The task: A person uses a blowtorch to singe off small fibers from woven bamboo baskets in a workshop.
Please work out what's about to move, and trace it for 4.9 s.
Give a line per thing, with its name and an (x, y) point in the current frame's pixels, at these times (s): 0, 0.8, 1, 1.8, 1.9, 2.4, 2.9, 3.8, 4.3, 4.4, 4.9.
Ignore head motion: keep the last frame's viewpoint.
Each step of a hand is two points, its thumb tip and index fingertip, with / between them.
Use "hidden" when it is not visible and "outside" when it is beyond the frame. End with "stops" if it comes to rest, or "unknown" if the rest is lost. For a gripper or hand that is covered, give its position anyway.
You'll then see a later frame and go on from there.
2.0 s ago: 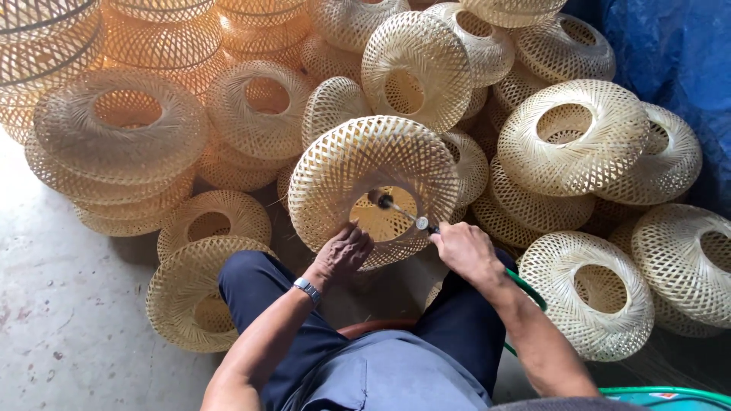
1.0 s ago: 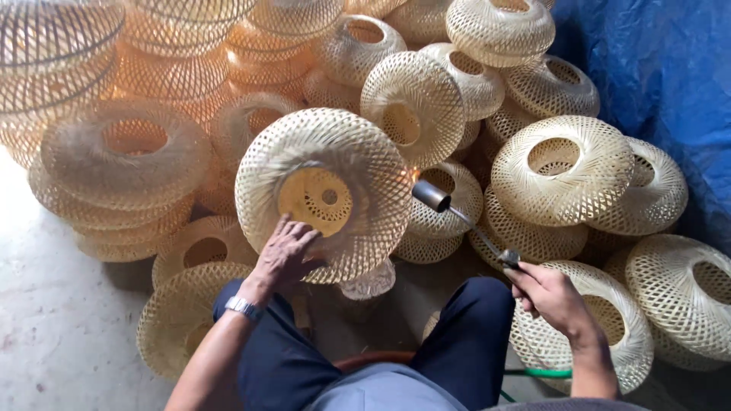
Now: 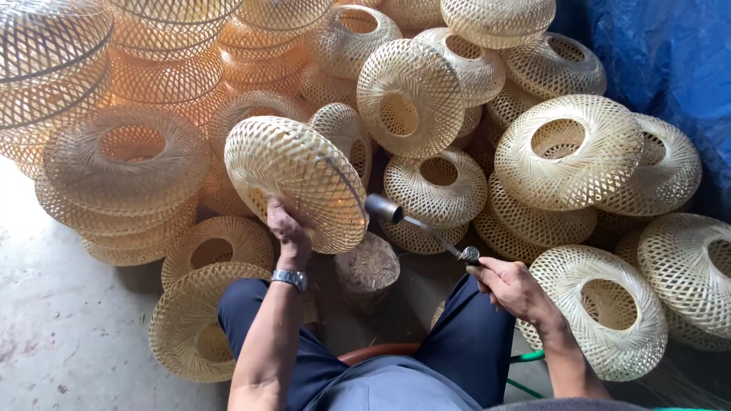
blowtorch with green hose: (437, 237) (424, 235) (423, 240) (419, 238) (422, 231) (424, 229) (423, 227) (412, 237) (421, 234) (419, 235) (413, 244)
round woven bamboo basket: (296, 184) (288, 188) (287, 174) (283, 195) (277, 183) (289, 181) (272, 172) (267, 171) (272, 173) (267, 169) (251, 165)
left hand: (269, 196)/(280, 194) (250, 198)/(272, 190) (245, 189)/(265, 178) (239, 189)/(259, 179) (243, 196)/(260, 188) (231, 196)/(271, 182) (226, 190)/(246, 174) (245, 197)/(256, 181) (227, 192)/(248, 180) (224, 192)/(244, 177) (204, 190)/(225, 163)
right hand: (472, 268)/(469, 277) (454, 269)/(460, 271) (457, 272)/(460, 274) (449, 269)/(455, 271) (454, 268)/(458, 269) (454, 268)/(458, 269) (452, 265)/(455, 266) (447, 265)/(453, 264) (460, 262)/(463, 271) (457, 262)/(463, 272) (449, 266)/(450, 269)

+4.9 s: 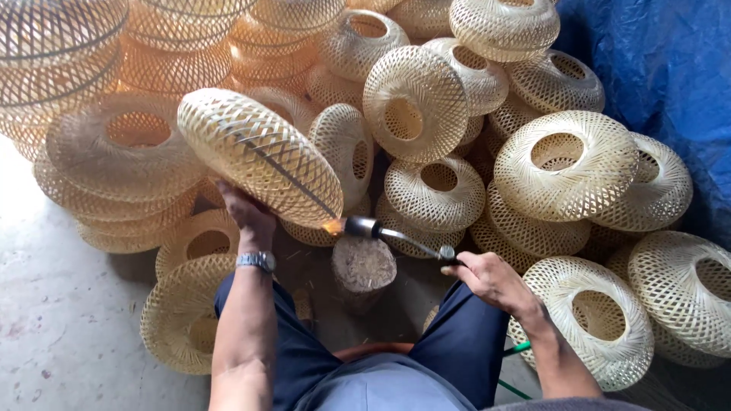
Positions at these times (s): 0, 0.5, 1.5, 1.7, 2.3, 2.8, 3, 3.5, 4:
blowtorch with green hose: (416, 243) (416, 244) (421, 232) (418, 238) (426, 227) (419, 232) (418, 227) (417, 220) (423, 192)
round woven bamboo basket: (260, 159) (276, 169) (275, 167) (273, 168) (278, 173) (278, 178) (268, 171) (276, 172) (287, 174)
left hand: (213, 180)/(234, 156) (217, 178)/(255, 158) (219, 184)/(253, 161) (223, 184)/(245, 162) (227, 188)/(250, 169) (213, 182)/(246, 167) (216, 193)/(245, 172) (241, 184)/(258, 187) (248, 188)/(260, 194)
right hand: (451, 266)/(451, 270) (453, 265)/(455, 270) (453, 265)/(454, 270) (453, 265)/(454, 268) (460, 258)/(460, 261) (455, 257)/(463, 266) (455, 253)/(460, 263) (452, 246)/(459, 253) (461, 215)/(464, 217)

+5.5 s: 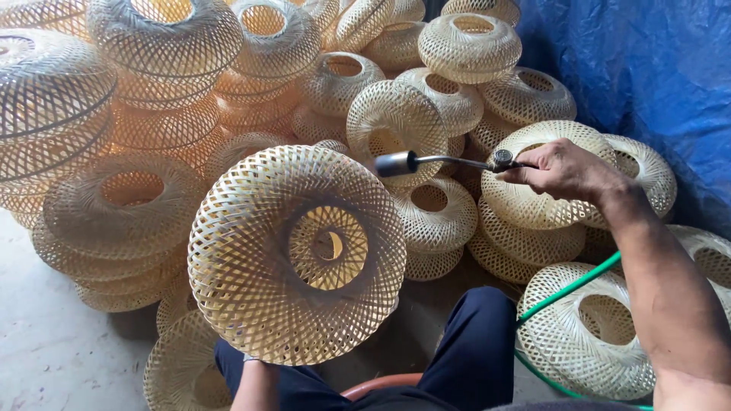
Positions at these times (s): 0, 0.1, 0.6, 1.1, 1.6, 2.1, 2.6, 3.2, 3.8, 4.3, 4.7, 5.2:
blowtorch with green hose: (463, 161) (462, 166) (440, 178) (440, 180) (461, 190) (440, 213) (415, 205) (411, 228) (406, 225) (433, 168) (458, 215) (436, 184)
round woven bamboo basket: (297, 253) (298, 255) (303, 247) (297, 249) (283, 239) (280, 232) (288, 228) (282, 227) (282, 222) (298, 247) (271, 225) (289, 234)
left hand: (248, 347)/(273, 328) (249, 357)/(274, 338) (248, 406)/(273, 382) (248, 394)/(272, 368) (244, 367)/(269, 342) (256, 282)/(278, 262) (256, 274)/(273, 256) (239, 265)/(256, 242) (224, 247)/(246, 225) (229, 266)/(258, 252) (240, 273)/(261, 255) (232, 273)/(255, 254)
right hand: (504, 177)/(505, 178) (508, 178)/(507, 181) (488, 187)/(482, 183) (484, 192)/(479, 189) (500, 204)/(499, 202) (481, 223)/(478, 222) (460, 213)/(463, 216) (452, 250)/(459, 245) (446, 240)/(451, 238) (467, 184)/(476, 197) (498, 230)/(490, 235) (469, 201)/(466, 208)

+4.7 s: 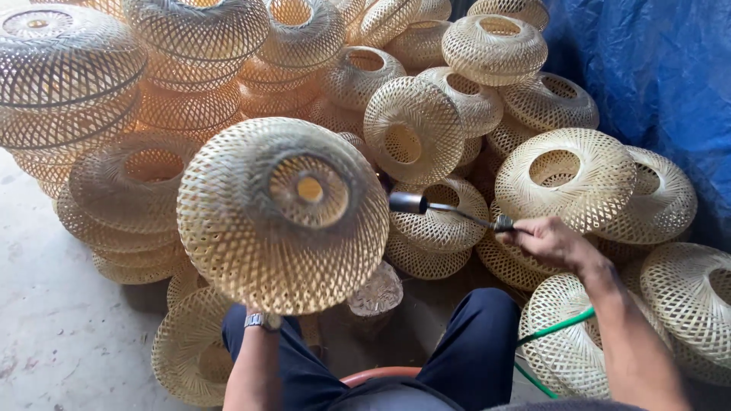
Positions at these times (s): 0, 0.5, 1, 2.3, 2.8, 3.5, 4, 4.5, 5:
blowtorch with green hose: (471, 218) (450, 185) (404, 215) (372, 174) (380, 167) (400, 181) (442, 194) (447, 208) (461, 225)
round woven bamboo basket: (283, 215) (300, 224) (306, 222) (247, 188) (42, 410) hidden hidden hidden hidden
round woven bamboo basket: (211, 345) (211, 345) (211, 345) (211, 345) (211, 345) (211, 345) (190, 319) (160, 246) (340, 230)
left hand: (250, 259)/(271, 243) (243, 258)/(266, 241) (252, 231)/(271, 217) (197, 201)/(201, 188) (103, 368)/(20, 366) outside (213, 312)/(232, 310) (203, 242)/(190, 252) (365, 267)/(359, 258)
right hand: (510, 237)/(502, 241) (483, 206)/(479, 212) (447, 226)/(443, 227) (419, 184)/(418, 182) (414, 177)/(420, 180) (432, 192)/(432, 192) (483, 216)/(480, 212) (480, 231)/(484, 227) (495, 243)/(500, 244)

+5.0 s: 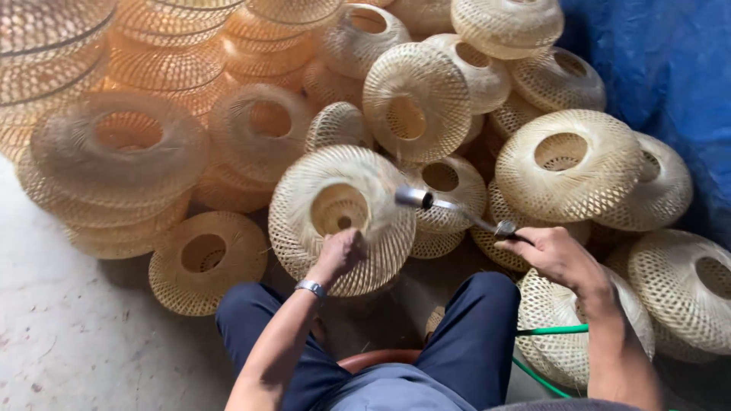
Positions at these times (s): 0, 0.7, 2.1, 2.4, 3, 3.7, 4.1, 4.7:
blowtorch with green hose: (471, 217) (466, 223) (473, 233) (467, 229) (436, 203) (405, 188) (380, 194) (357, 216)
round woven bamboo basket: (342, 220) (367, 245) (363, 245) (361, 247) (357, 249) (354, 248) (360, 249) (360, 243)
left hand: (361, 249)/(356, 241) (368, 278)/(374, 258) (339, 266)/(294, 250) (334, 263)/(290, 246) (332, 261)/(293, 256) (335, 260)/(292, 257) (335, 262)/(290, 255) (334, 263)/(302, 257)
right hand: (508, 239)/(511, 239) (480, 242)/(502, 249) (487, 249)/(512, 257) (480, 245)/(508, 255) (445, 220)/(474, 225) (412, 200)/(434, 197) (390, 209)/(413, 210) (376, 223)/(390, 223)

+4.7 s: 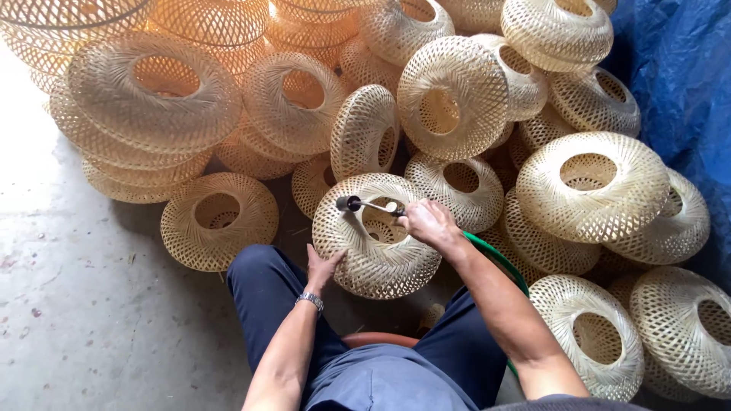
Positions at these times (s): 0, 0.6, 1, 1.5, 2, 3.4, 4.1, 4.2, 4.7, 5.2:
blowtorch with green hose: (379, 208) (381, 203) (380, 252) (413, 283) (448, 287) (408, 230) (458, 249) (436, 253) (410, 252) (411, 253)
left hand: (345, 251)/(312, 240) (333, 251)/(304, 244) (282, 234)/(256, 223) (281, 235)/(257, 224) (283, 237)/(259, 226) (333, 257)/(327, 241) (364, 260)/(368, 234) (369, 268)/(373, 234) (388, 266)/(381, 239) (395, 274)/(384, 253)
right hand: (397, 217)/(410, 220) (399, 225)/(412, 228) (406, 263)/(423, 262) (441, 301)/(457, 299) (474, 307)/(492, 306) (429, 249)/(447, 251) (470, 283)/(487, 289) (453, 285)/(467, 289) (423, 279)/(432, 276) (425, 278)/(433, 274)

